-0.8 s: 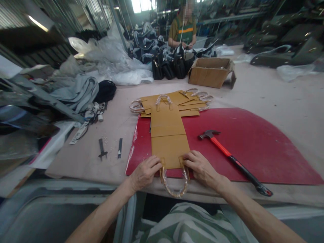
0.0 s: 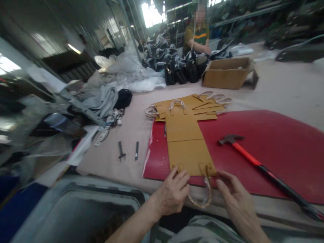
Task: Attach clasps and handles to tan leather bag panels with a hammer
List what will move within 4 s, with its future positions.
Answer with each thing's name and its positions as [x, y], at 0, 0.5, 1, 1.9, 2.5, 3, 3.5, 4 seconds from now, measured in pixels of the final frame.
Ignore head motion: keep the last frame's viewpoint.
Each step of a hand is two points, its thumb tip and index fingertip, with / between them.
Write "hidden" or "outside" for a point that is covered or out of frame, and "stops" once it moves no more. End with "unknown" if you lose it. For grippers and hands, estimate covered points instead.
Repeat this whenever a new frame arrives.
flat steel slot punch: [137, 151] [137, 151] [149, 152] [177, 157] [179, 161] [182, 160] [184, 161] [186, 162]
left hand: [186, 194]/[190, 188] [160, 162]/[159, 159] unknown
right hand: [218, 179]/[217, 174] [208, 167]/[208, 164] [208, 166]/[208, 164] [210, 168]/[208, 165] stops

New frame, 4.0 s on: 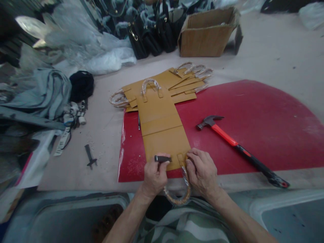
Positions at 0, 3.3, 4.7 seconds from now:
flat steel slot punch: [163, 159] hidden [153, 159]
right hand: [189, 160]/[186, 156] [177, 172]/[177, 157] [178, 163]/[175, 155]

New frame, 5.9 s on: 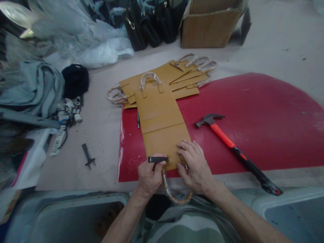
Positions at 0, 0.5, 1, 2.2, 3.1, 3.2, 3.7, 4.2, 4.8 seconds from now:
flat steel slot punch: [158, 159] [157, 160] [159, 160] [165, 162] [166, 162] [166, 164] [165, 163] [143, 152] [108, 139]
red and black claw hammer: [233, 147] [233, 147] [233, 147] [233, 153] [317, 221] [241, 200] [235, 149] [235, 151] [235, 151]
left hand: [162, 160]/[165, 157] [162, 160]/[164, 157] [163, 161]/[166, 157] [167, 161]/[169, 159] [168, 162]/[170, 162] [168, 162]/[170, 163] [167, 161]/[169, 160] [149, 151]/[149, 148] [112, 142]/[112, 143]
right hand: [181, 164]/[177, 155] [181, 164]/[177, 155] [181, 164]/[177, 154] [229, 157]/[232, 156] [274, 225]/[258, 215] [230, 204]/[232, 205] [229, 147]/[232, 154] [182, 164]/[179, 150] [184, 160]/[180, 147]

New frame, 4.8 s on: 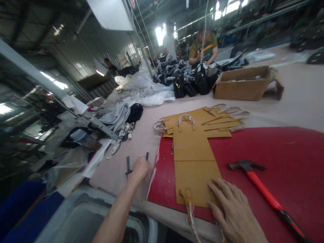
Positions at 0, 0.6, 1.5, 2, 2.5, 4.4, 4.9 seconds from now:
thin round metal punch: [172, 147] [172, 147] [187, 176] [190, 185] [191, 186] hidden hidden
left hand: [147, 162]/[147, 163] [168, 145]/[168, 145] [189, 175]/[184, 172] [192, 182]/[190, 183] [193, 184]/[192, 185] [221, 185]/[220, 175] [249, 155]/[277, 136]

